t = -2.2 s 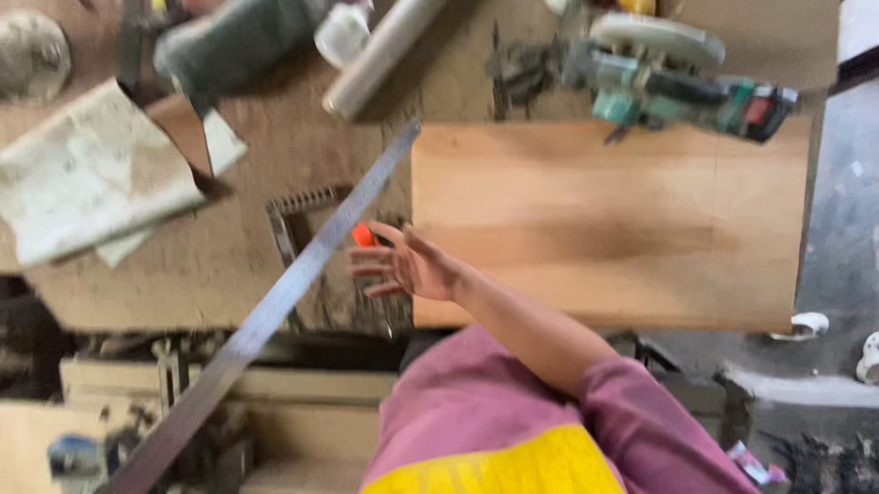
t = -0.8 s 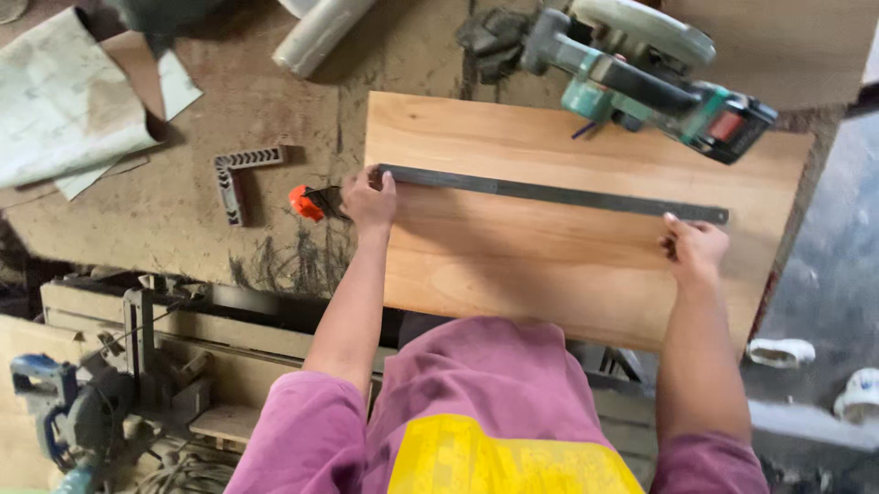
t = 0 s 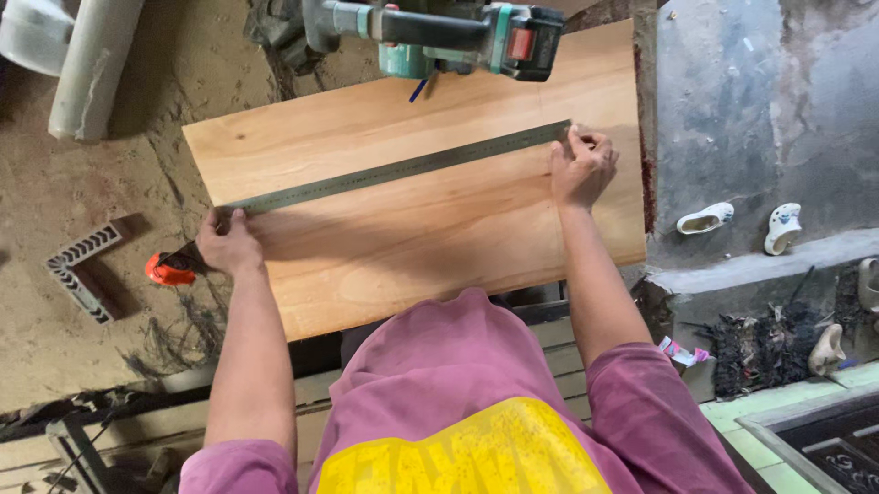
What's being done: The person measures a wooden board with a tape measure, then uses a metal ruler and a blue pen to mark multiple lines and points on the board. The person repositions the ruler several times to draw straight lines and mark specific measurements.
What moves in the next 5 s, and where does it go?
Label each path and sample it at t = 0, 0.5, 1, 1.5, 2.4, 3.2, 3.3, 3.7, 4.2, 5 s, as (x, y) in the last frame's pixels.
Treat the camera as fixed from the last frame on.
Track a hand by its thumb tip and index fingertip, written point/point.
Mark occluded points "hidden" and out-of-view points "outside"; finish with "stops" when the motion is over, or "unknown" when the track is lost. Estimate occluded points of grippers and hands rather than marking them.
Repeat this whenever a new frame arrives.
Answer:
long steel ruler: (398, 169) (399, 168) (408, 172) (430, 171) (419, 182) (406, 184) (406, 184) (411, 175) (410, 159) (409, 189)
left hand: (237, 197)/(208, 195) (230, 195)/(216, 200) (265, 189)/(210, 202) (372, 168)/(301, 169) (372, 198)/(290, 187) (369, 202)/(286, 189) (370, 201)/(286, 188) (382, 184)/(304, 169) (397, 158)/(305, 149) (342, 217)/(273, 195)
right hand: (550, 130)/(571, 104) (549, 133)/(564, 104) (551, 139)/(570, 110) (553, 144)/(566, 133) (545, 162)/(559, 148) (546, 161)/(560, 149) (546, 161)/(560, 150) (550, 154)/(561, 138) (544, 128)/(558, 111) (547, 161)/(562, 149)

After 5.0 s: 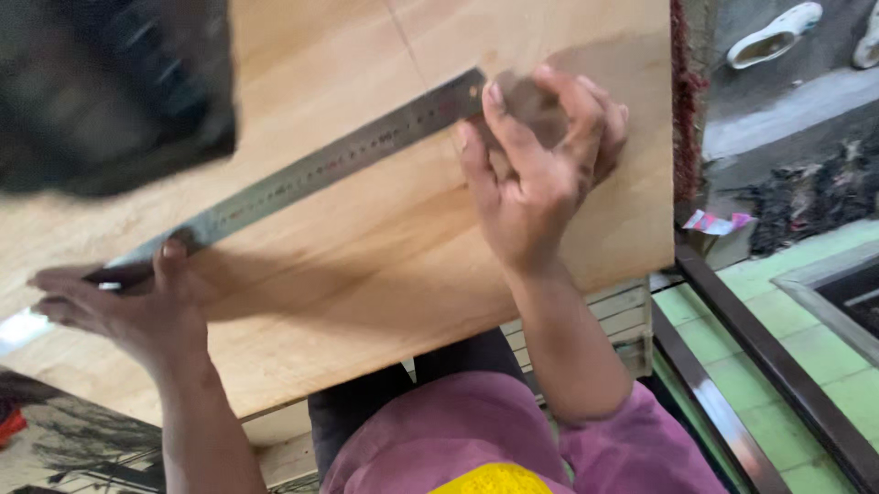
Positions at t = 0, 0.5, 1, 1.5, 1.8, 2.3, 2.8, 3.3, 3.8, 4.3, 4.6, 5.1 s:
long steel ruler: (247, 207) (236, 236) (243, 234) (256, 222) (262, 219) (235, 212) (195, 197) (131, 193) stops
left hand: (178, 263)/(34, 282) (169, 259)/(148, 290) (175, 266)/(136, 287) (184, 264)/(112, 278) (178, 263)/(88, 272) (190, 246)/(44, 271) (169, 196)/outside (184, 349)/(44, 347) (163, 403)/(87, 417) (230, 389)/(220, 383) (39, 428)/(65, 424) outside
right hand: (461, 131)/(485, 99) (455, 149)/(483, 119) (457, 151)/(489, 118) (460, 138)/(493, 106) (463, 136)/(495, 102) (477, 114)/(491, 84) (466, 67)/(467, 12) (380, 69)/(397, 15) (383, 76)/(383, 8) (376, 138)/outside (306, 309)/(297, 247) (300, 342)/(264, 306)

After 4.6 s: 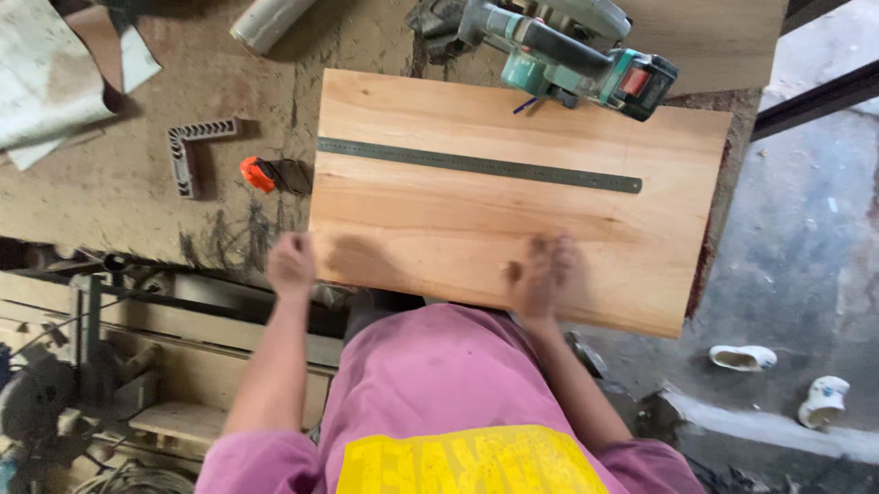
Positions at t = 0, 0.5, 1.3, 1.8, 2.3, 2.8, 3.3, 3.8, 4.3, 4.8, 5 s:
long steel ruler: (475, 165) (475, 165) (468, 165) (465, 160) (460, 210) (440, 246) (435, 262) (461, 295) (445, 300) (442, 291) (436, 296)
left hand: (310, 220)/(303, 231) (260, 162)/(226, 167) (327, 221)/(301, 192) (330, 246)/(289, 208) (385, 279)/(347, 233) (382, 269)/(344, 230) (367, 269)/(328, 238) (319, 272)/(298, 267) (304, 267)/(286, 261) (286, 280)/(274, 271) (281, 283)/(271, 272)
right hand: (507, 251)/(544, 218) (477, 270)/(496, 235) (439, 208)/(457, 153) (401, 192)/(427, 129) (391, 250)/(413, 188) (421, 289)/(407, 243) (425, 287)/(403, 263) (587, 327)/(624, 297) (572, 340)/(607, 328) (577, 337)/(593, 328) (578, 336)/(588, 332)

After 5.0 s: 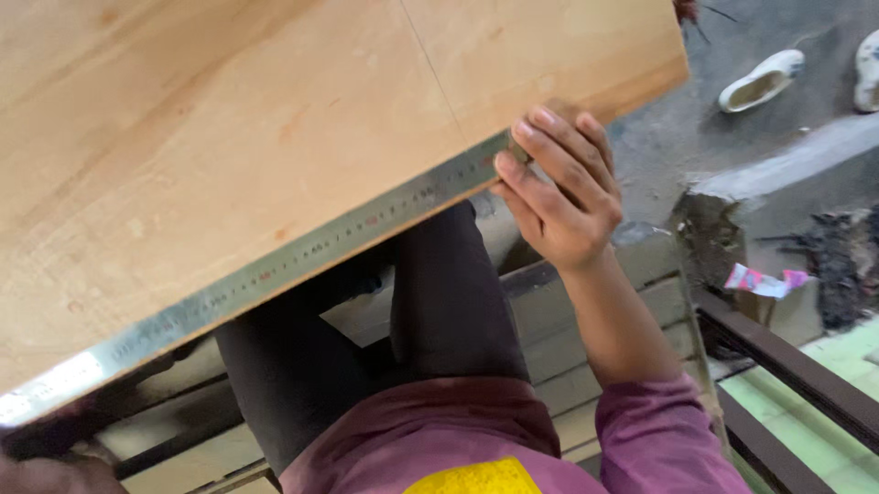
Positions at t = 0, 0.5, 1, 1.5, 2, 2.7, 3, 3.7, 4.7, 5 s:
long steel ruler: (247, 285) (231, 309) (223, 309) (220, 311) (227, 311) (229, 307) (225, 308) (218, 310) (257, 258) (171, 212)
left hand: (11, 433)/outside outside outside outside outside outside outside outside outside outside
right hand: (490, 182)/(500, 162) (487, 183)/(493, 181) (492, 182)/(497, 187) (481, 190)/(500, 185) (488, 191)/(502, 189) (477, 191)/(536, 170) (483, 191)/(512, 136) (494, 180)/(508, 138) (472, 169)/(473, 118) (396, 180)/(402, 66)

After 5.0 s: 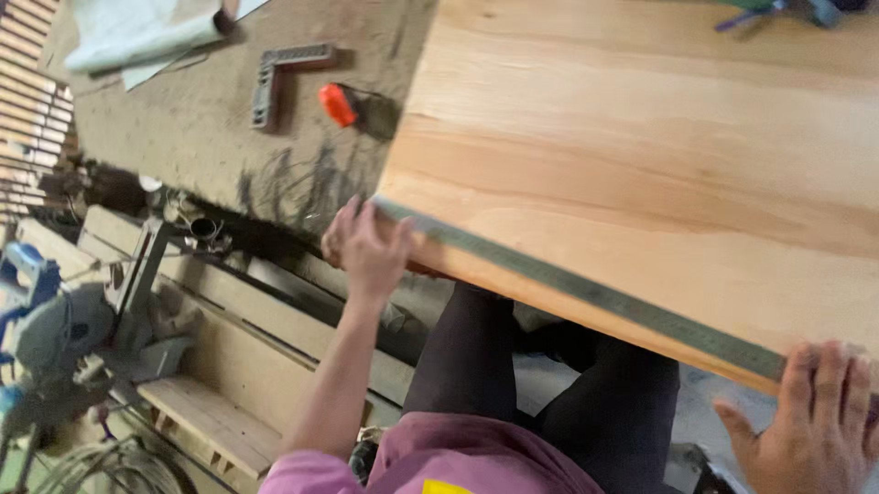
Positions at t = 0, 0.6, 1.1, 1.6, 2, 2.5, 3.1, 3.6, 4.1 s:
long steel ruler: (563, 281) (566, 248) (552, 272) (548, 274) (553, 300) (557, 306) (542, 319) (585, 368) (547, 358)
left hand: (404, 221)/(371, 208) (393, 201)/(377, 187) (391, 224)/(368, 203) (404, 247)/(374, 221) (389, 255)/(355, 234) (372, 245)/(350, 234) (353, 266)/(338, 259) (366, 296)/(352, 278) (343, 282)/(331, 272)
right hand: (721, 403)/(809, 355) (757, 361)/(845, 309) (736, 395)/(812, 356) (750, 400)/(805, 363) (754, 425)/(817, 379) (719, 410)/(784, 370) outside (821, 486)/(841, 475) (818, 493)/(848, 479)

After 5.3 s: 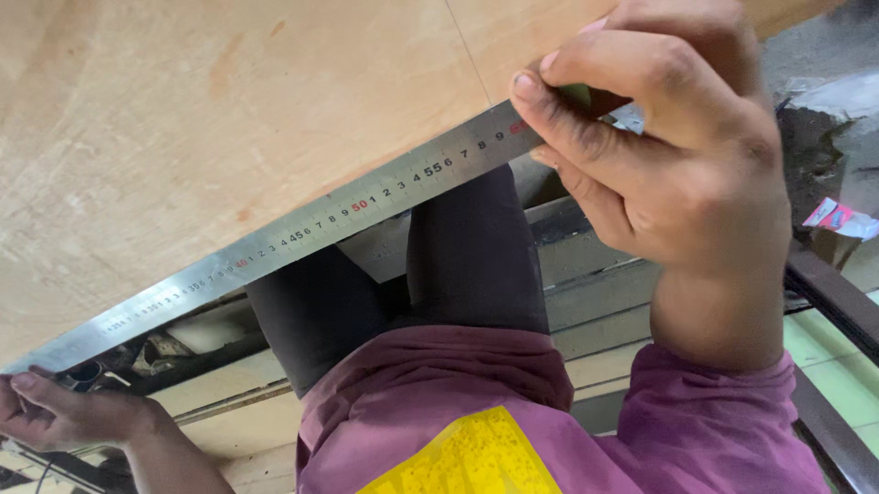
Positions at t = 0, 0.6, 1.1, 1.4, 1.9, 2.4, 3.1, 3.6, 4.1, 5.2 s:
long steel ruler: (227, 270) (236, 271) (234, 269) (230, 269) (231, 272) (229, 272) (232, 272) (232, 268) (217, 268) (243, 179)
left hand: (21, 390)/(14, 379) (23, 387)/(20, 384) (27, 382)/(7, 382) (28, 383)/(6, 383) (25, 380)/outside (28, 377)/(2, 389) (25, 378)/(4, 388) (31, 374)/(4, 384) (25, 369)/(11, 383) (39, 311)/outside
right hand: (539, 152)/(516, 104) (543, 144)/(519, 99) (514, 132)/(512, 83) (529, 131)/(514, 83) (514, 135)/(511, 86) (510, 132)/(516, 82) (503, 134)/(516, 77) (514, 126)/(523, 80) (545, 122)/(550, 91) unknown

